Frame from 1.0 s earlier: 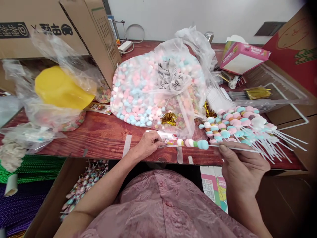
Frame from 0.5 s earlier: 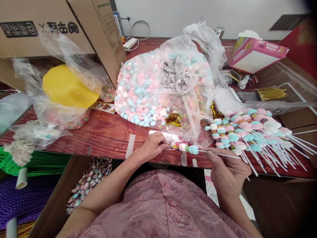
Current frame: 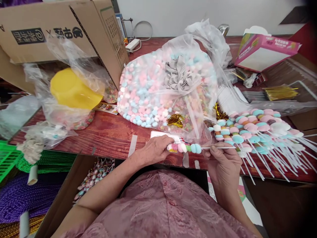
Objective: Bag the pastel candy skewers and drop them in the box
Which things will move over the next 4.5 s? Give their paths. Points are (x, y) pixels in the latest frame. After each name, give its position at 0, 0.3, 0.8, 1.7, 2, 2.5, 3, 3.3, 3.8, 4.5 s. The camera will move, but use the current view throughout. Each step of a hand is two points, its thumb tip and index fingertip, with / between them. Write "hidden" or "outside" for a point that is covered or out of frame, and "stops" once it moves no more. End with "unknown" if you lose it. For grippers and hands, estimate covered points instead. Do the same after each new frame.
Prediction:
pastel candy skewer with blue end: (190, 148) (182, 150) (181, 156) (174, 169) (168, 167) (166, 166) (162, 157) (164, 157) (168, 159) (158, 160)
clear printed candy bag: (167, 147) (169, 150) (168, 156) (169, 169) (162, 172) (161, 170) (159, 161) (164, 160) (167, 164) (157, 164)
left hand: (169, 149)/(174, 145) (181, 158)/(179, 152) (184, 169)/(177, 158) (188, 199)/(173, 177) (185, 187)/(178, 172) (183, 158)/(181, 162) (168, 142)/(167, 149) (169, 144)/(172, 144) (173, 148)/(176, 151) (166, 165)/(165, 171)
right hand: (211, 147)/(215, 148) (201, 151)/(205, 152) (200, 155)/(203, 158) (186, 161)/(190, 164) (176, 163)/(177, 166) (183, 146)/(180, 149) (173, 148)/(170, 138) (169, 149)/(170, 155) (173, 142)/(171, 143) (171, 161)/(172, 168)

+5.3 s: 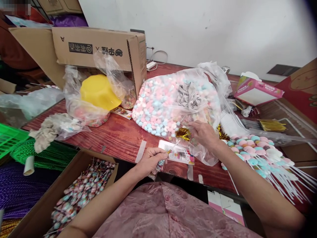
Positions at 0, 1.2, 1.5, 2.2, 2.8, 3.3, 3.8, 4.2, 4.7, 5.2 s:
pastel candy skewer with blue end: (159, 165) (174, 157) (171, 161) (170, 167) (171, 175) (161, 185) (165, 174) (180, 141) (183, 145) (169, 176)
clear printed candy bag: (158, 167) (171, 159) (169, 163) (168, 170) (167, 177) (157, 184) (162, 171) (179, 139) (183, 145) (167, 179)
gold twist tie: hidden (184, 146) (182, 150) (175, 152) (181, 161) (180, 193) (176, 184) (182, 148) (180, 149) hidden
left hand: (169, 154)/(167, 162) (185, 148)/(181, 152) (182, 151)/(180, 155) (180, 157)/(176, 164) (187, 168)/(179, 174) (183, 198)/(175, 194) (169, 177)/(166, 172) (184, 153)/(184, 160) (183, 160)/(182, 143) (175, 143)/(179, 138)
right hand: (192, 129)/(186, 126) (191, 145)/(186, 144) (190, 152)/(188, 154) (180, 159)/(176, 155) (181, 169)/(181, 174) (186, 191)/(176, 189) (180, 182)/(178, 187) (186, 151)/(186, 159) (184, 152)/(182, 156) (180, 158)/(179, 165)

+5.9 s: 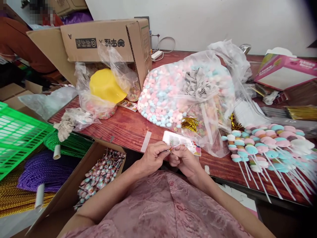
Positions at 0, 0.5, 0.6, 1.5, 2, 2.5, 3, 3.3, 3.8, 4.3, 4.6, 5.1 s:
pastel candy skewer with pink end: hidden hidden hidden hidden hidden (239, 165) (244, 162) (230, 158) (193, 163) (171, 159) (174, 156) (176, 160)
left hand: (169, 151)/(175, 152) (145, 157)/(148, 153) (162, 155)/(164, 154) (181, 143)/(183, 149) (183, 142)/(183, 148) (180, 144)/(182, 150) (182, 145)/(182, 148) (185, 142)/(183, 147) (185, 143)/(184, 145) (185, 146)/(185, 146) (183, 150)/(185, 147) (183, 149)/(183, 150)
right hand: (169, 153)/(174, 156) (189, 154)/(188, 159) (200, 154)/(195, 157) (295, 157)/(285, 159) outside (269, 172)/(258, 174) (290, 183)/(284, 180) (261, 175)/(261, 175) (220, 169)/(218, 172) (193, 158)/(194, 165) (194, 156)/(196, 163) (195, 158)/(197, 166)

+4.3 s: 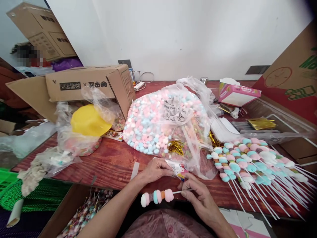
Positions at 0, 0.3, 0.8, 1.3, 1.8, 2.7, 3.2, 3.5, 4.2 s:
pastel candy skewer with pink end: (161, 196) (164, 191) (166, 196) (185, 194) (210, 186) (209, 202) (205, 202) (203, 193) (214, 194)
clear printed candy bag: (174, 169) (176, 173) (178, 175) (177, 176) (179, 176) (178, 181) (177, 184) (175, 178) (180, 194)
left hand: (174, 176)/(174, 176) (173, 181)/(175, 176) (173, 179)/(173, 180) (172, 178)/(172, 179) (176, 181)/(176, 181) (178, 185)/(176, 186) (177, 186)/(176, 186) (175, 181)/(175, 183) (177, 193)/(178, 194)
right hand: (183, 190)/(186, 199) (184, 188)/(187, 196) (185, 191)/(189, 200) (207, 193)/(209, 201) (240, 204)/(242, 210) (241, 222)/(244, 228) (236, 217)/(237, 223) (233, 216)/(232, 218) (245, 216)/(246, 220)

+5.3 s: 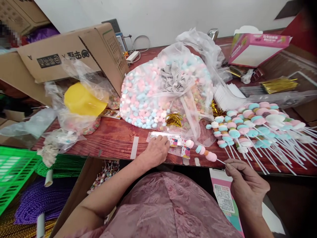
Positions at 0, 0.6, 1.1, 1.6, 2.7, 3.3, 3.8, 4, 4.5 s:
pastel candy skewer with pink end: (204, 152) (201, 152) (197, 149) (191, 151) (178, 151) (177, 156) (176, 163) (175, 162) (167, 163)
clear printed candy bag: (169, 141) (169, 141) (168, 141) (168, 141) (167, 153) (166, 156) (166, 163) (165, 161) (163, 164)
left hand: (164, 150)/(167, 147) (166, 141)/(165, 145) (165, 144)/(163, 147) (167, 145)/(163, 146) (177, 169)/(169, 153) (176, 168)/(173, 158) (172, 176)/(176, 164) (172, 170)/(172, 159) (173, 180)/(178, 158)
right hand: (226, 165)/(229, 170) (224, 163)/(226, 167) (219, 161)/(220, 164) (214, 163)/(214, 165) (202, 151)/(200, 154) (203, 155)/(202, 160) (200, 160)/(199, 167) (197, 163)/(198, 170) (187, 158)/(185, 164)

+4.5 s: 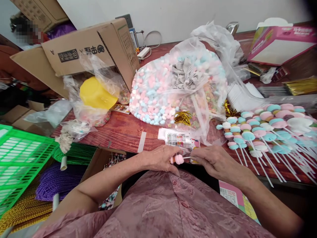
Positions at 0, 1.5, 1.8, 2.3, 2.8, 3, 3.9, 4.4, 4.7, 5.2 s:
pastel candy skewer with pink end: (174, 159) (171, 155) (169, 156) (173, 150) (169, 148) (172, 148) (165, 152) (159, 152) (156, 161) (155, 158)
clear printed candy bag: (169, 160) (169, 157) (165, 160) (172, 153) (168, 153) (172, 152) (164, 156) (157, 155) (153, 163) (152, 159)
spare clear printed candy bag: (187, 154) (187, 154) (187, 154) (187, 154) (187, 154) (187, 154) (187, 154) (187, 154) (180, 141) (179, 139)
left hand: (180, 176)/(186, 156) (183, 172)/(181, 159) (181, 166)/(184, 155) (184, 142)/(181, 149) (170, 135)/(174, 137) (169, 139)/(174, 142) (171, 138)/(170, 148) (172, 141)/(168, 149) (175, 157)/(165, 162) (170, 150)/(162, 156)
right hand: (195, 156)/(193, 161) (183, 152)/(183, 157) (187, 146)/(187, 151) (190, 137)/(191, 144) (172, 143)/(174, 150) (173, 140)/(173, 146) (170, 134)/(175, 138) (182, 139)/(172, 134) (177, 148)/(178, 152) (172, 152)/(165, 150)

